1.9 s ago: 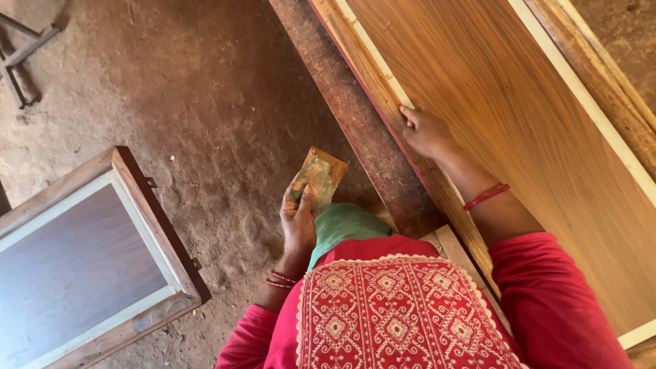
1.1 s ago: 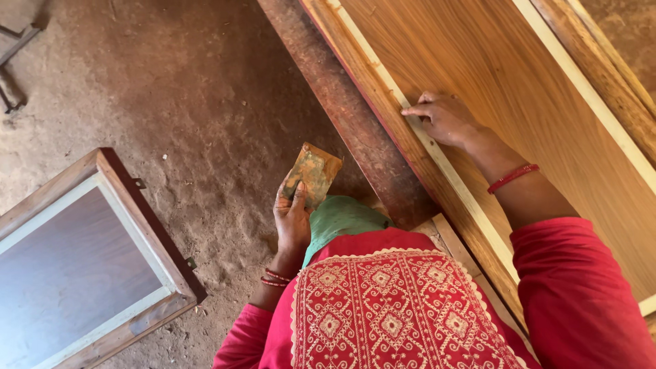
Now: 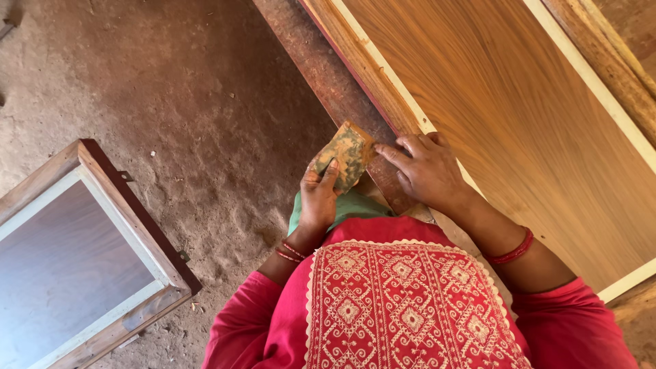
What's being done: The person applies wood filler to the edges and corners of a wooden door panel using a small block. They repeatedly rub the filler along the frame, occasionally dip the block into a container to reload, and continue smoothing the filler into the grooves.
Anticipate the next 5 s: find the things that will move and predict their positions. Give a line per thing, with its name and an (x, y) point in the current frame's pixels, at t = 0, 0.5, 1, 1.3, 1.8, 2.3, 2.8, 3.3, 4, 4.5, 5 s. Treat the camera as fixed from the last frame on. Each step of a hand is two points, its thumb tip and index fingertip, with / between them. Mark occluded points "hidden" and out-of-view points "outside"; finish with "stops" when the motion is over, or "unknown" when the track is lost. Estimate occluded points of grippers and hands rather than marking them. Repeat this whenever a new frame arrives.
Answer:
flat metal scraper smeared with brown filler: (344, 157) (343, 152) (326, 155) (331, 157) (332, 163) (347, 162) (344, 163) (326, 178) (330, 199) (388, 205) (373, 222)
left hand: (335, 163)/(341, 157) (330, 158)/(332, 147) (314, 163)/(317, 152) (318, 165)/(320, 156) (321, 169)/(322, 162) (334, 167)/(337, 162) (330, 168)/(332, 160) (312, 185)/(314, 178) (317, 206)/(319, 198) (374, 211)/(378, 199) (366, 228)/(374, 232)
right hand: (400, 169)/(377, 148) (435, 136)/(422, 115) (423, 133)/(412, 112) (420, 126)/(415, 114) (440, 143)/(423, 135) (460, 180)/(445, 170) (471, 183)/(457, 178) (461, 180)/(458, 168) (492, 199)/(467, 183) (476, 242)/(459, 219) (408, 253)/(402, 220)

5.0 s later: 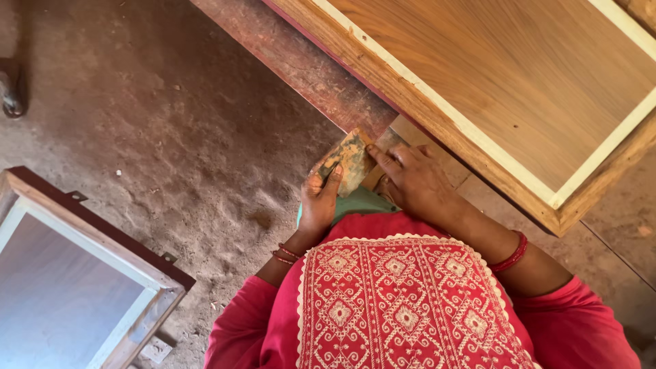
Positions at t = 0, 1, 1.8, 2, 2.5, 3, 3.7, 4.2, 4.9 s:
flat metal scraper smeared with brown filler: (345, 164) (318, 138) (327, 126) (327, 127) (343, 121) (394, 125) (405, 133) (405, 116) (398, 103)
left hand: (340, 172)/(349, 173) (308, 146)/(313, 139) (314, 135)/(317, 126) (314, 138)/(315, 125) (330, 128)/(334, 117) (384, 131)/(387, 118) (394, 131)/(402, 121) (390, 114)/(396, 101) (385, 98)/(392, 89)
right hand: (386, 182)/(370, 150) (458, 135)/(445, 110) (452, 129)/(439, 118) (456, 136)/(436, 121) (485, 164)/(462, 145) (465, 142)/(455, 105) (446, 165)/(441, 133) (545, 229)/(536, 214) (529, 232)/(545, 218)

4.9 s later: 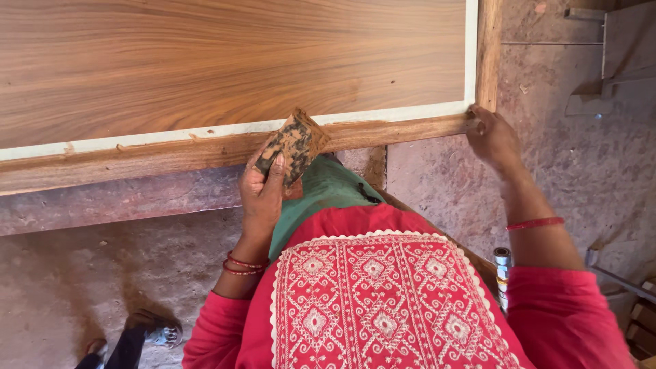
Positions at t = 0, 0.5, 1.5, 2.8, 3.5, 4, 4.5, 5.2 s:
flat metal scraper smeared with brown filler: (293, 148) (299, 147) (290, 155) (259, 157) (262, 161) (265, 157) (269, 155) (254, 162)
left hand: (280, 158)/(277, 139) (285, 158)/(282, 139) (278, 165)/(275, 146) (247, 172)/(240, 150) (250, 173)/(243, 152) (253, 171)/(246, 150) (256, 168)/(250, 147) (242, 177)/(235, 155)
right hand: (471, 130)/(474, 107) (451, 128)/(451, 114) (380, 141)/(379, 117) (387, 174)/(405, 125) (408, 169)/(400, 130) (463, 147)/(478, 114) (442, 158)/(473, 117) (476, 142)/(476, 128)

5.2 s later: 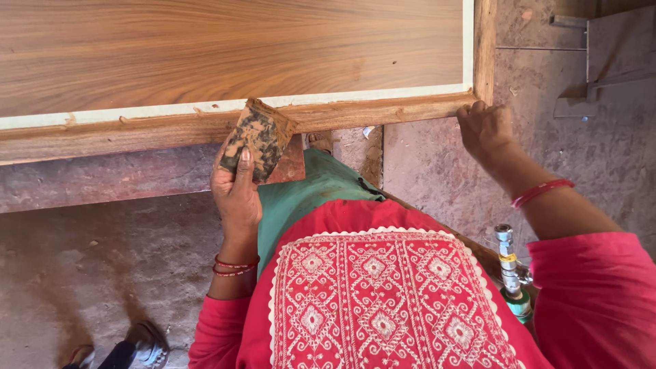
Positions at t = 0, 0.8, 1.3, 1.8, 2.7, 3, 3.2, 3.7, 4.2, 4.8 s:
flat metal scraper smeared with brown filler: (258, 140) (274, 137) (320, 133) (354, 131) (347, 115) (344, 114) (346, 115) (339, 116) stops
left hand: (246, 154)/(239, 133) (261, 147)/(256, 126) (310, 142)/(308, 124) (342, 136)/(340, 116) (337, 121)/(330, 101) (336, 120)/(328, 102) (338, 122)/(330, 103) (333, 123)/(324, 105) stops
right hand: (474, 130)/(473, 117) (469, 151)/(463, 136) (394, 140)/(368, 107) (408, 107)/(374, 85) (492, 122)/(478, 92) (502, 110)/(489, 91) (496, 109)/(479, 88) (490, 51)/(485, 20) (510, 58)/(480, 29) (501, 38)/(479, 25)

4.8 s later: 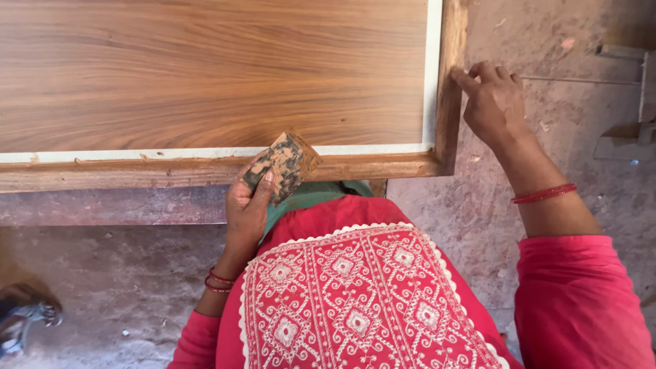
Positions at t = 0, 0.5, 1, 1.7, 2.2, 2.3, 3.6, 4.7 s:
flat metal scraper smeared with brown filler: (282, 167) (277, 167) (260, 168) (249, 166) (250, 166) (250, 166) (266, 167) (275, 177)
left hand: (271, 174)/(271, 154) (267, 173)/(267, 154) (247, 175)/(249, 157) (236, 175)/(238, 156) (238, 174)/(238, 154) (238, 174)/(239, 155) (254, 173)/(254, 153) (260, 186)/(261, 166)
right hand: (479, 94)/(456, 79) (481, 92)/(459, 75) (477, 4)/outside (478, 8)/outside outside (466, 2)/outside (483, 49)/(468, 2) (487, 15)/outside

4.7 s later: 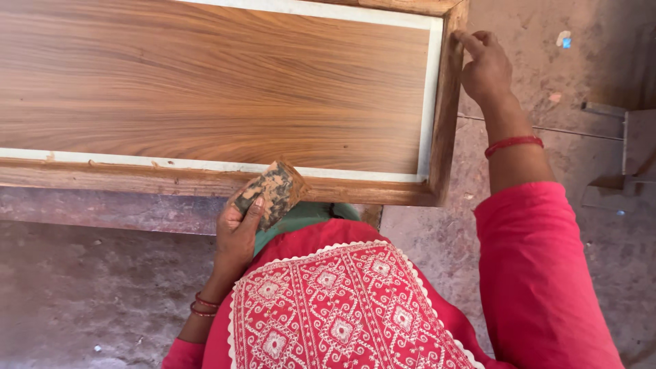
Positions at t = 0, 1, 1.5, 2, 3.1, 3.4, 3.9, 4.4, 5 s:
flat metal scraper smeared with brown filler: (274, 194) (289, 204) (277, 210) (277, 207) (311, 218) (315, 222) (308, 206) (307, 207) (299, 207)
left hand: (258, 201)/(261, 183) (277, 211)/(279, 193) (264, 217)/(265, 198) (263, 215)/(265, 196) (298, 218)/(304, 198) (301, 222)/(309, 202) (295, 212)/(301, 192) (293, 212)/(299, 192) (285, 213)/(290, 194)
right hand: (478, 64)/(460, 39) (455, 212)/(433, 185) (462, 205)/(434, 188) (464, 233)/(453, 201) (361, 222)/(332, 197) (358, 221)/(328, 201) (415, 234)/(399, 218) (455, 231)/(445, 195) (459, 202)/(430, 187)

